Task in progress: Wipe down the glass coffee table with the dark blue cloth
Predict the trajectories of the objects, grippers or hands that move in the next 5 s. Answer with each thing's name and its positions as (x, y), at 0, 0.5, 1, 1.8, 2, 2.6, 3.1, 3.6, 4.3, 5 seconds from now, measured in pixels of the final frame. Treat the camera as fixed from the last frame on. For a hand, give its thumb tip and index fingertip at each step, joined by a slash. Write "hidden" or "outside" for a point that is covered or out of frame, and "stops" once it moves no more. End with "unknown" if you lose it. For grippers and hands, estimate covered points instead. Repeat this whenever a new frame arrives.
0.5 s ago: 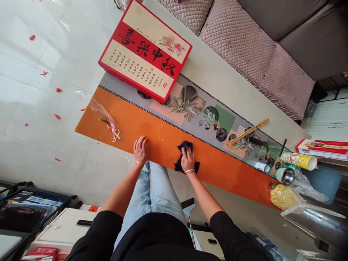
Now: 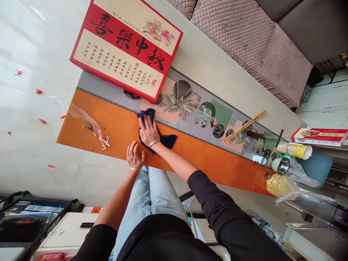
dark blue cloth: (153, 132) (170, 144) (175, 141) (178, 145) (180, 149) (178, 144) (178, 145) (192, 155) (147, 134) (180, 156)
right hand: (141, 130)/(139, 118) (164, 144)/(161, 134) (166, 140)/(163, 130) (173, 143)/(169, 135) (176, 147)/(172, 139) (173, 141)/(169, 132) (173, 142)/(168, 133) (189, 151)/(190, 142) (138, 135)/(132, 125) (172, 149)/(173, 140)

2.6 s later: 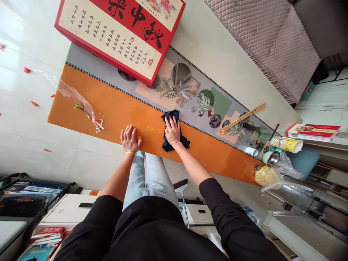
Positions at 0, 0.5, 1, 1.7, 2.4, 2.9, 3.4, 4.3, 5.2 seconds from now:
dark blue cloth: (173, 131) (174, 133) (187, 143) (143, 119) (175, 143) (174, 137) (173, 138) stops
right hand: (168, 128)/(165, 119) (168, 129)/(164, 120) (184, 140)/(185, 131) (133, 120)/(127, 109) (167, 136)/(169, 127) (170, 116)/(171, 119) (169, 120)/(170, 123) (169, 120)/(171, 122) (165, 134)/(166, 126)

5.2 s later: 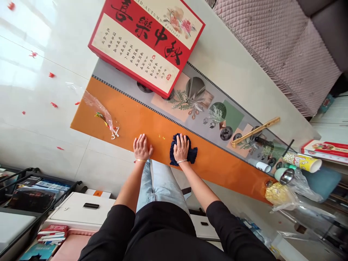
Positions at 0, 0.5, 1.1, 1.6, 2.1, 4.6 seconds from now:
dark blue cloth: (182, 150) (154, 115) (167, 133) (139, 102) (110, 86) (163, 166)
left hand: (150, 145)/(147, 136) (150, 146)/(147, 136) (150, 146)/(147, 136) (149, 146)/(148, 136) (150, 147)/(149, 137) (154, 167)/(157, 166)
right hand: (176, 144)/(177, 135) (143, 113)/(144, 101) (162, 136)/(160, 126) (130, 101)/(130, 86) (101, 86)/(91, 70) (174, 178)/(167, 168)

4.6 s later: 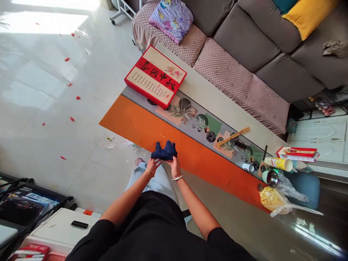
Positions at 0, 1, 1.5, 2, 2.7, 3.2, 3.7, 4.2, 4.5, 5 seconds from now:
dark blue cloth: (164, 152) (183, 169) (197, 176) (195, 152) (189, 147) (180, 151) (159, 133) (177, 147) (174, 146) (174, 146)
left hand: (157, 155)/(159, 156) (176, 165)/(173, 167) (191, 164)/(185, 166) (174, 157)/(172, 155) (183, 152)/(186, 146) (172, 158)/(172, 150) (155, 140)/(153, 132) (167, 153)/(169, 149) (142, 139)/(137, 134) (143, 138)/(135, 133)
right hand: (173, 155)/(167, 151) (191, 171)/(188, 164) (208, 174)/(207, 174) (215, 154)/(216, 152) (188, 147)/(188, 140) (170, 153)/(171, 144) (152, 134)/(151, 127) (171, 150)/(169, 143) (167, 145)/(165, 138) (166, 146)/(163, 139)

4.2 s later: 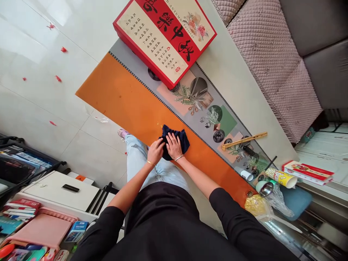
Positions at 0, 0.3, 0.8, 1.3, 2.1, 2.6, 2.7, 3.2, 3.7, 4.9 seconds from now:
dark blue cloth: (175, 142) (171, 140) (171, 140) (169, 140) (168, 140) (169, 136) (168, 139) (168, 136) stops
left hand: (160, 147)/(164, 141) (133, 124)/(126, 117) stops
right hand: (167, 144)/(166, 135) (162, 137)/(162, 128) (161, 137)/(159, 128) (162, 135)/(159, 127) (160, 135)/(156, 127) (158, 134)/(155, 125) stops

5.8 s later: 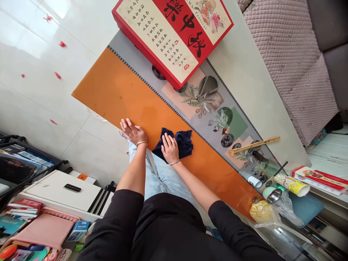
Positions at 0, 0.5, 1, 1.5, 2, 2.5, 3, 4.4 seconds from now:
right hand: (162, 146)/(162, 135) (170, 142)/(165, 133) (167, 139)/(170, 130) (167, 140)/(164, 132) (170, 141)/(166, 132) (170, 139)/(165, 130) (171, 139)/(166, 131) (171, 137)/(166, 129)

